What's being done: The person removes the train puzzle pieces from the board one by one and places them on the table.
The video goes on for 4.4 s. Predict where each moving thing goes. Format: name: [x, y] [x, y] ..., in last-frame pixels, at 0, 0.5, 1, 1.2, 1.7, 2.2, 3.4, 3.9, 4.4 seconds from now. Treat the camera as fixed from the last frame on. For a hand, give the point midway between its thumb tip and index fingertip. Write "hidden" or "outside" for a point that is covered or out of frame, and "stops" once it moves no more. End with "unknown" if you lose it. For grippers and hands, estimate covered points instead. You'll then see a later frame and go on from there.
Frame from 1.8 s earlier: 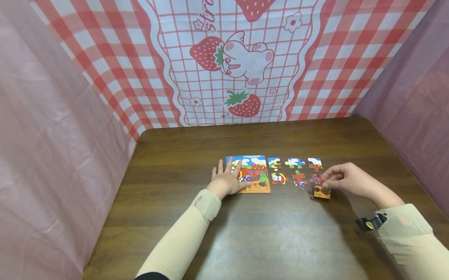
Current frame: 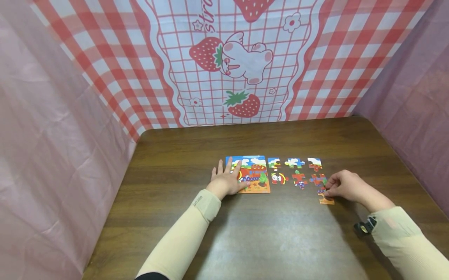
right hand: [328, 193] [325, 184] [302, 177] [289, 177] [265, 179] [253, 184] [253, 180] [253, 181] [263, 178]

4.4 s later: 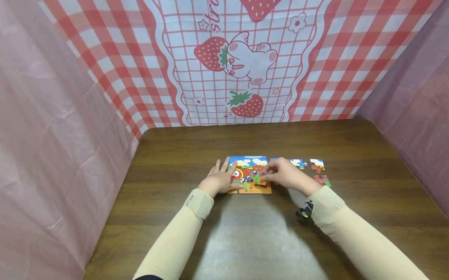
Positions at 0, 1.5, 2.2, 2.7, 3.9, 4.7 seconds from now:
orange edge puzzle piece with purple train wheels: [257, 179] [305, 193] [307, 195] stops
right hand: [266, 178] [311, 192] [313, 194] [314, 194] [284, 180] [242, 184]

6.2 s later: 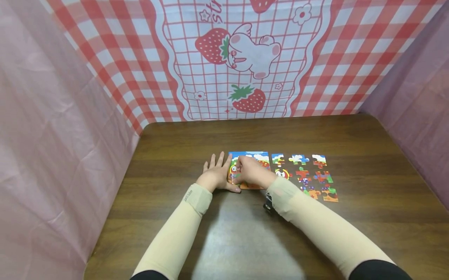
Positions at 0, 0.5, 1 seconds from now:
orange corner puzzle piece with red train front: [236, 180] [239, 179] [268, 180]
right hand: [240, 176] [247, 173] [273, 174]

